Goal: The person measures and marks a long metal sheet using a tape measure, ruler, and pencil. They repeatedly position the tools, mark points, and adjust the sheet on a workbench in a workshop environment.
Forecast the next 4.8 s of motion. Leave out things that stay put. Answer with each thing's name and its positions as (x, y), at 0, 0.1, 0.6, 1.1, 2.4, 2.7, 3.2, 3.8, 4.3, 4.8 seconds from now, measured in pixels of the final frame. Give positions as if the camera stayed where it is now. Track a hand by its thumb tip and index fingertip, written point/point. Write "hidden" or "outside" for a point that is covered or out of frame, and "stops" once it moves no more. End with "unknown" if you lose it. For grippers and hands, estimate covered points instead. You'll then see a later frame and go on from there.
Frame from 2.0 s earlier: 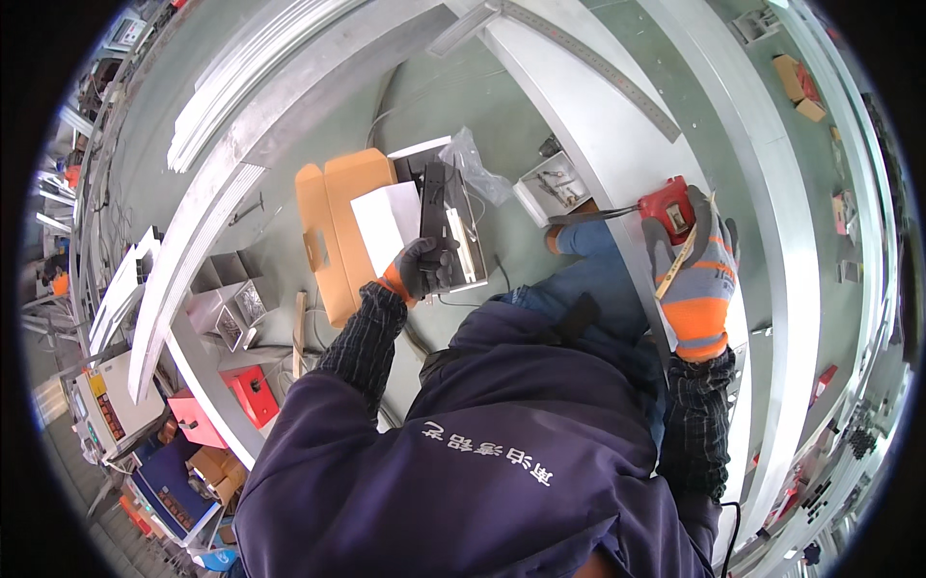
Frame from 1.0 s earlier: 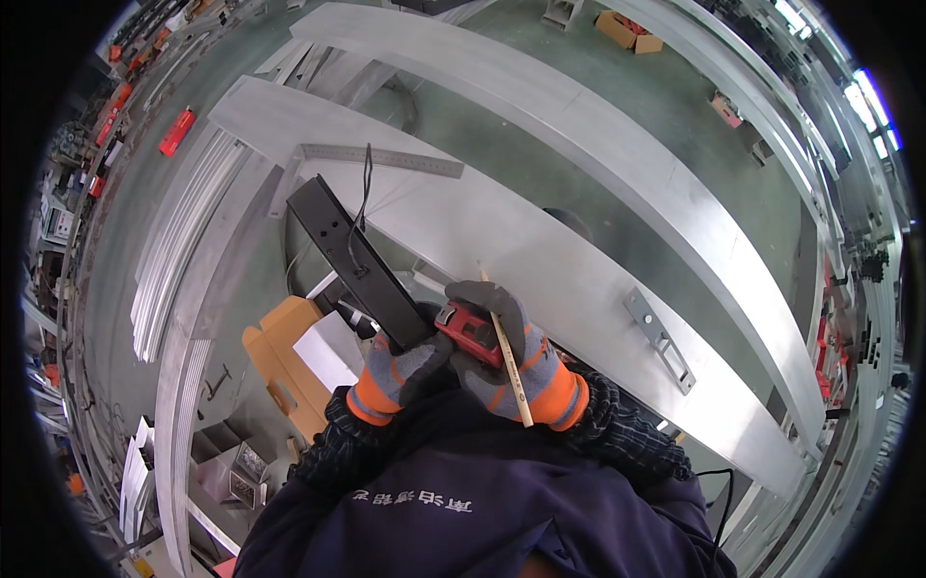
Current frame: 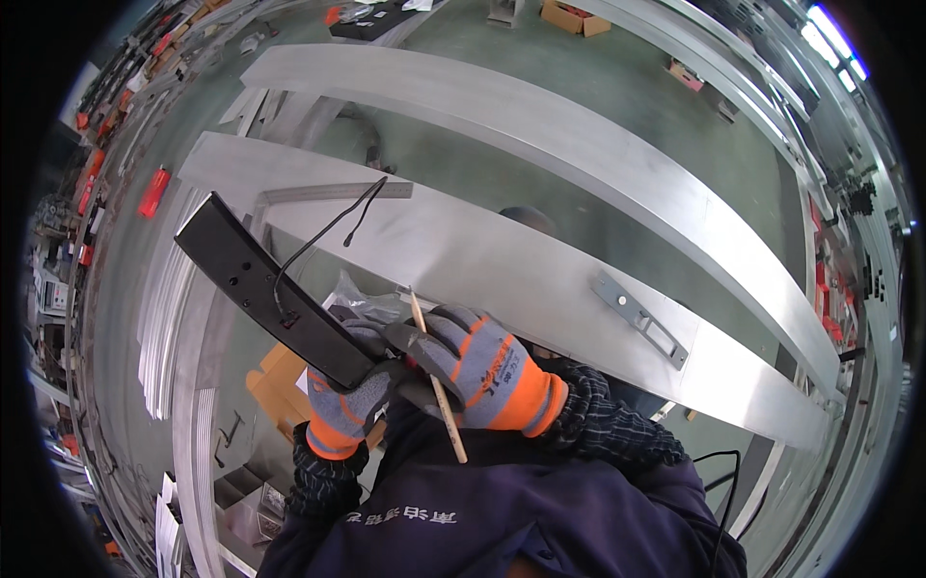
black lock panel with cable: (272, 293) (266, 285) (347, 267) (368, 267) (379, 274) (377, 275) (373, 275) (378, 270) stops
red tape measure: (401, 351) (408, 355) (464, 270) (452, 267) (460, 279) (459, 285) (457, 288) stops
wooden pencil: (437, 379) (454, 367) (522, 298) (501, 291) (505, 300) (501, 305) stops
left hand: (395, 368)/(382, 347) (383, 372)/(371, 349) (399, 360)/(404, 340) (414, 373)/(418, 350) stops
right hand: (423, 391)/(406, 336) (437, 368)/(420, 324) (510, 277)/(491, 254) (496, 288)/(476, 248) (492, 291)/(485, 264) (490, 301)/(483, 273) (494, 327)/(483, 276) (496, 329)/(486, 275) (493, 314)/(487, 282) (497, 325)/(485, 280)

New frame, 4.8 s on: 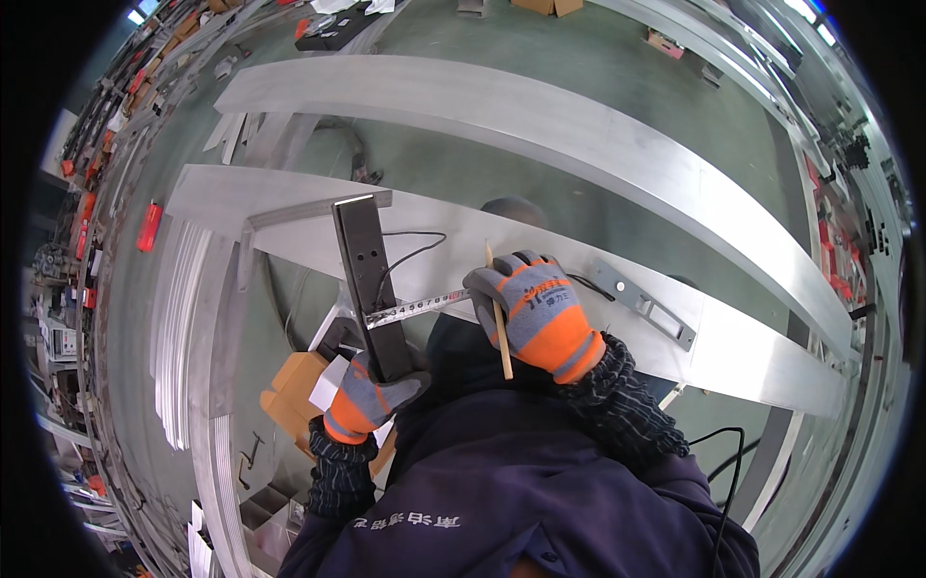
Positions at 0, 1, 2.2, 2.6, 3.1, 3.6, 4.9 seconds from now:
black lock panel with cable: (372, 288) (375, 288) (390, 288) (431, 315) (431, 314) (431, 316) (420, 315)
red tape measure: (454, 296) (457, 297) (477, 295) (523, 243) (525, 252) (520, 270) (507, 273)
wooden pencil: (499, 311) (500, 312) (538, 310) (588, 265) (586, 267) (577, 283) (558, 282)
left hand: (423, 382)/(420, 366) (427, 383)/(422, 367) (426, 371)/(423, 350) (441, 380)/(439, 353) (443, 380)/(446, 359) (442, 381)/(444, 354) (438, 382)/(444, 363)
right hand: (495, 325)/(476, 281) (496, 325)/(478, 283) (508, 297)/(498, 281) (552, 256)/(540, 236) (566, 278)/(548, 239) (564, 276)/(551, 258) (543, 287)/(539, 258)

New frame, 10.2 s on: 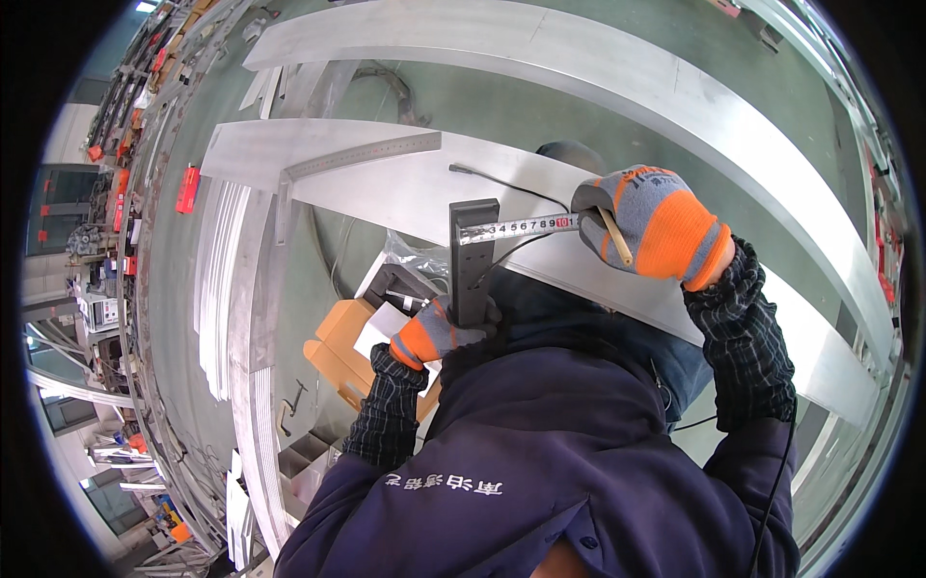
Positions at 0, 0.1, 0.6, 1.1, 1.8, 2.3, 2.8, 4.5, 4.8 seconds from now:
black lock panel with cable: (472, 262) (471, 262) (468, 261) (466, 259) (464, 260) (464, 258) (464, 251) (426, 332) (426, 332)
red tape measure: (561, 223) (561, 223) (560, 221) (558, 219) (556, 220) (556, 221) (557, 183) (619, 194) (621, 193)
wooden pencil: (615, 233) (614, 233) (611, 231) (606, 228) (603, 230) (602, 231) (628, 215) (663, 226) (662, 224)
left hand: (487, 338)/(494, 313) (486, 337)/(494, 313) (486, 336)/(495, 315) (485, 335)/(494, 314) (484, 337)/(494, 316) (484, 337)/(493, 317) (485, 332)/(487, 311) (449, 338)/(456, 340) (452, 340)/(458, 342)
right hand: (603, 237)/(593, 210) (601, 236)/(594, 210) (592, 229)/(594, 219) (593, 231)/(595, 215) (593, 237)/(593, 218) (591, 235)/(592, 218) (588, 198)/(582, 179) (624, 195)/(624, 176) (632, 194)/(625, 177)

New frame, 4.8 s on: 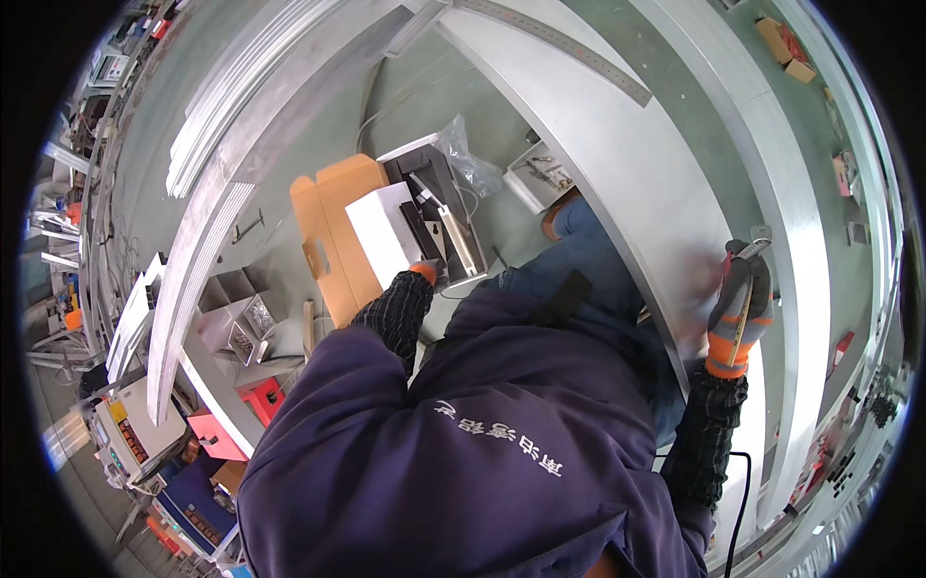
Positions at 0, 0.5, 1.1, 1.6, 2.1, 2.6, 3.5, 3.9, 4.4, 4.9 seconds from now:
red tape measure: (732, 263) (735, 249) (717, 254) (698, 246) (773, 293) (763, 272) (723, 264) (728, 265) (723, 269) (732, 270)
wooden pencil: (744, 311) (745, 310) (737, 298) (717, 288) (789, 327) (831, 298) (814, 288) stops
left hand: (439, 256)/(443, 261) (435, 274)/(431, 279) (438, 240)/(416, 248) (407, 206)/(400, 205) (775, 281)/(801, 211) (797, 262)/(782, 264) (731, 248)/(740, 249) (736, 246)/(741, 246) (731, 250)/(741, 247) (750, 250)/(740, 246)
right hand: (742, 272)/(743, 254) (735, 262)/(742, 248) (726, 267)/(729, 247) (711, 266)/(718, 244) (788, 295)/(803, 274) (831, 264)/(830, 259) (810, 263)/(819, 253) stops

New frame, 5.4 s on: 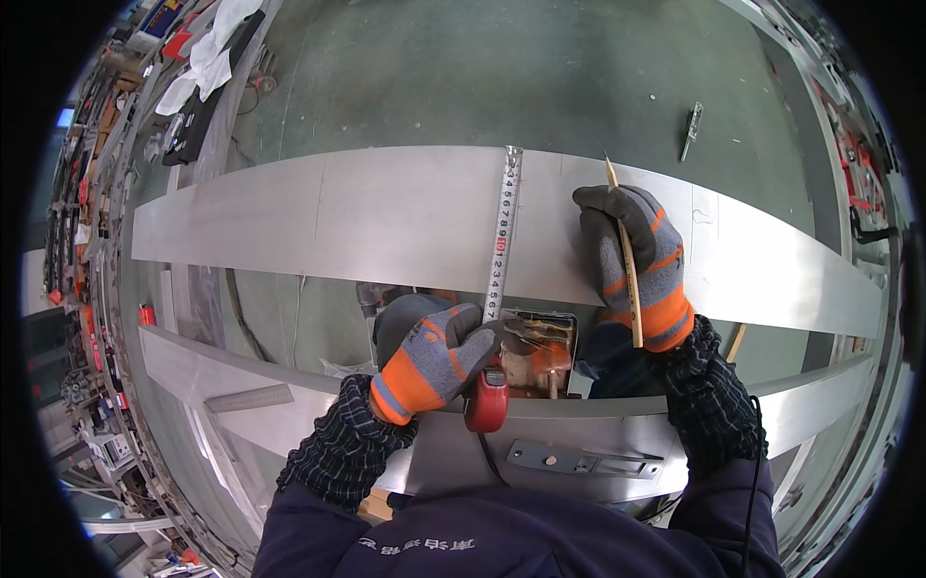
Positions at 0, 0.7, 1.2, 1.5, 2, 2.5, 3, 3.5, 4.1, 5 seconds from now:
wooden pencil: (627, 253) (626, 251) (626, 251) (626, 251) (626, 251) (612, 245) (589, 233) (590, 230) (662, 225) (619, 209)
right hand: (590, 231)/(586, 204) (593, 231)/(585, 204) (591, 233)/(585, 205) (590, 233)/(585, 204) (592, 232)/(585, 204) (583, 217)/(563, 194) (573, 219)/(539, 195) (576, 218)/(542, 196) (585, 178)/(568, 156) (556, 199)/(554, 184)

